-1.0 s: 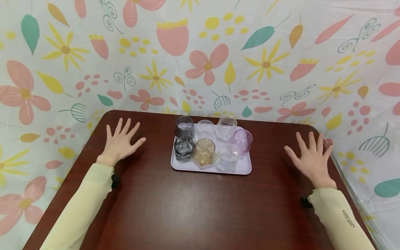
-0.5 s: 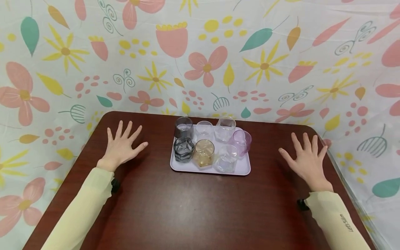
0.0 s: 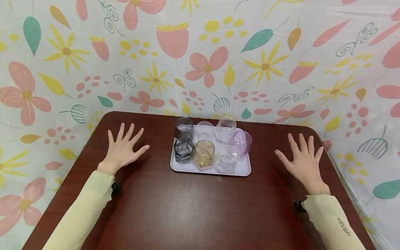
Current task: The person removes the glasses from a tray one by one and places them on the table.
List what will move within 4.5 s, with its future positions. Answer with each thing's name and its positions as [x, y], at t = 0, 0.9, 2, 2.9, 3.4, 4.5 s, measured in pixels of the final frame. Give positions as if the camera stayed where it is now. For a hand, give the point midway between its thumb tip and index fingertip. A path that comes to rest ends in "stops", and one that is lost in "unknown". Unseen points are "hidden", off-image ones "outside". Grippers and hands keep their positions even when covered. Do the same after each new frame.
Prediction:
purple faceted glass: [240, 144] [240, 144] [240, 144] [241, 144] [243, 143] [259, 126]
left hand: [152, 138] [159, 141] [179, 151] [180, 154] stops

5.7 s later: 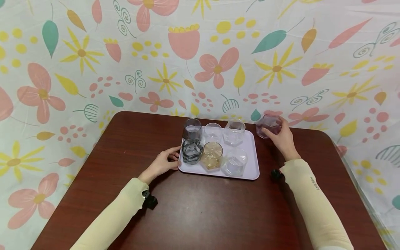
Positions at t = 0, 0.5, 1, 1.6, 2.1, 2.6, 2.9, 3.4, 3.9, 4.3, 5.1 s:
clear iridescent faceted glass: [234, 164] [234, 164] [234, 164] [234, 164] [234, 164] [234, 164] [234, 163] [235, 162] [236, 163] [240, 162] [265, 157]
right hand: [279, 122] [284, 127] [282, 134] [268, 147] [255, 157] [247, 161] unknown

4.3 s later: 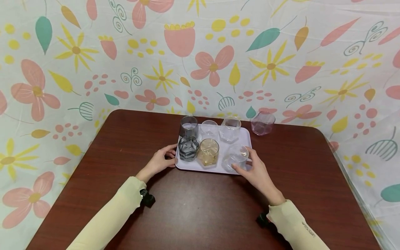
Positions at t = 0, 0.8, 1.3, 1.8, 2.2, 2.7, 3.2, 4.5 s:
clear iridescent faceted glass: [236, 158] [260, 154] [273, 151] [283, 147] [289, 141] [291, 134] [287, 127] [286, 126]
right hand: [244, 158] [269, 153] [282, 151] [293, 146] [298, 140] [301, 132] [298, 125] [297, 125]

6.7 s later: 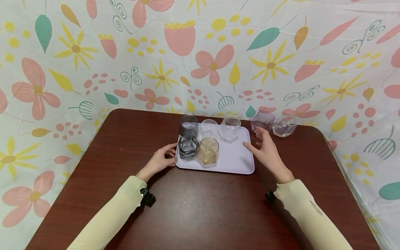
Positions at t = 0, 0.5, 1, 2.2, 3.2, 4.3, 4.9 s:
clear gold-rimmed glass: [230, 128] [230, 128] [230, 128] [231, 129] [243, 136] [274, 146] [294, 146]
right hand: [257, 135] [247, 131] [241, 126] [238, 124] [252, 130] [283, 141] [303, 142]

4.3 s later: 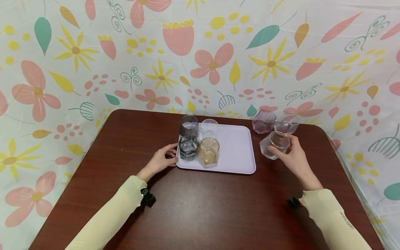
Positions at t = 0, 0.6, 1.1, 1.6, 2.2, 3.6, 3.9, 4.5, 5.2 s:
clear gold-rimmed glass: [275, 145] [296, 145] [308, 145] [315, 140] [313, 132] [311, 127] stops
right hand: [285, 141] [306, 142] [318, 141] [324, 136] [324, 127] [325, 124] [324, 130] [315, 137] [288, 142]

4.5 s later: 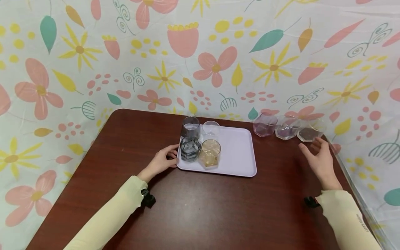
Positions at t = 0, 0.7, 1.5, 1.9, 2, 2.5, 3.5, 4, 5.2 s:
amber faceted glass: [210, 154] [210, 154] [210, 154] [210, 154] [210, 154] [210, 154] [213, 155] [222, 156] [267, 145]
right hand: [316, 140] [289, 145] [251, 153] [236, 153] [234, 153] [223, 152] [219, 150] [230, 152] [275, 142]

